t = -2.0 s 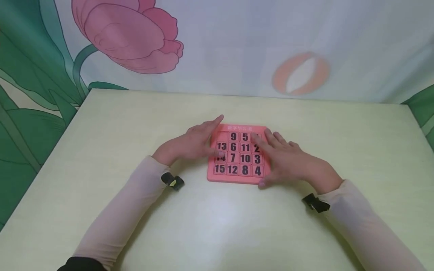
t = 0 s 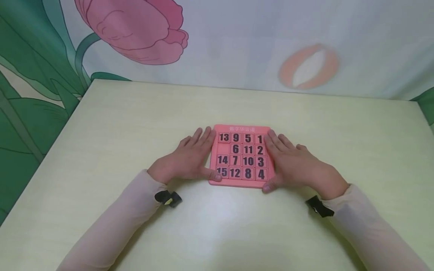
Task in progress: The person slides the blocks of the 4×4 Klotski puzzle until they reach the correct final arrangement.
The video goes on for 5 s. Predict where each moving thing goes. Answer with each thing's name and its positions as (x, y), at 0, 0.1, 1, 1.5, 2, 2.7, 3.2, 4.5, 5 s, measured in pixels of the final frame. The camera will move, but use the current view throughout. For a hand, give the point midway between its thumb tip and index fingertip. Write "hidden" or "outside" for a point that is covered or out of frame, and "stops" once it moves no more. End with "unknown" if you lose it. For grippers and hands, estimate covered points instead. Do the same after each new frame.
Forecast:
number 6 tile: (236, 149) (236, 149) (221, 148) stops
number 11 tile: (248, 150) (248, 150) (246, 149) (244, 148) (235, 148) (235, 149) (235, 149) (234, 159) (234, 161)
number 10 tile: (248, 161) (248, 161) (248, 161) (248, 161) (248, 155) (247, 149) (247, 150) (246, 149) (235, 149)
number 8 tile: (248, 174) (248, 174) (248, 174) (248, 174) (248, 174) (245, 162) (244, 173) hidden hidden
right hand: (259, 160) (259, 160) (223, 168) (241, 166) (234, 170) (241, 169) (237, 179) (227, 172) (229, 178)

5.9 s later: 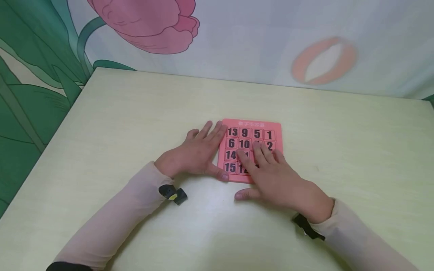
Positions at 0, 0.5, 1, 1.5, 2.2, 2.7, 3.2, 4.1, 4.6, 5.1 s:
number 11 tile: (244, 156) (257, 157) hidden hidden hidden (257, 157) (257, 152) (257, 145) stops
number 10 tile: (244, 145) (244, 145) (245, 145) (244, 143) (244, 145) (244, 156) stops
number 7 tile: (257, 146) (257, 145) (257, 145) (257, 145) (257, 145) (257, 145) (246, 144) stops
right hand: (235, 172) (248, 169) (234, 171) (236, 171) (230, 161) (231, 178) (228, 171) (245, 166) (253, 166) (267, 150)

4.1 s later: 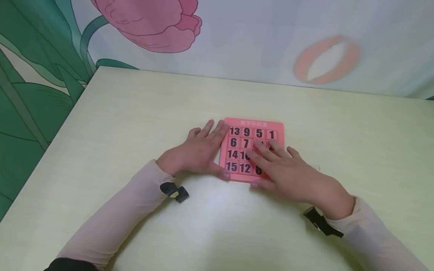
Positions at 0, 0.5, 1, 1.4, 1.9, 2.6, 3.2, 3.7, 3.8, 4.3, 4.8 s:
number 11 tile: (259, 145) (260, 145) (260, 145) (260, 145) (260, 145) (259, 157) stops
right hand: (247, 166) (254, 166) (269, 150) (265, 151) (258, 157) (257, 170) (269, 157) (284, 141) (291, 136) (289, 138) (252, 155)

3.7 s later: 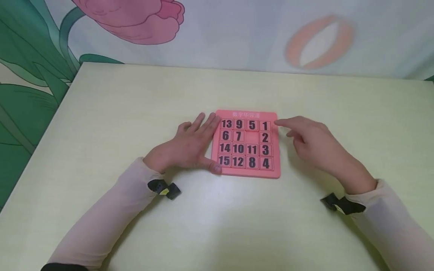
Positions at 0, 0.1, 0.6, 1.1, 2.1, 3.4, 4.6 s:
right hand: (277, 131) (284, 127) (282, 128) (245, 148) (253, 145) (264, 153) (264, 157)

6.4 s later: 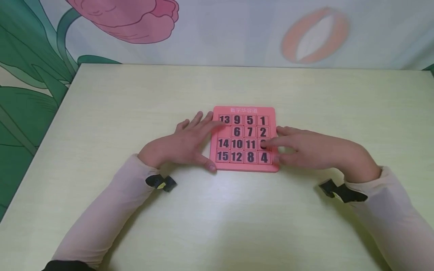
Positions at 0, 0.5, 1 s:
right hand: (265, 151) (263, 140) (260, 138)

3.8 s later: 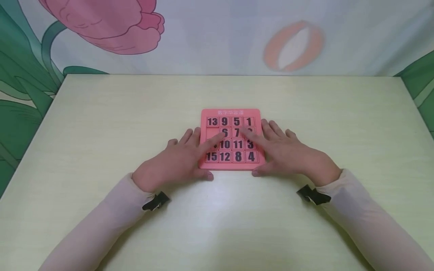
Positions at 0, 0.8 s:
left hand: (219, 155) (205, 145)

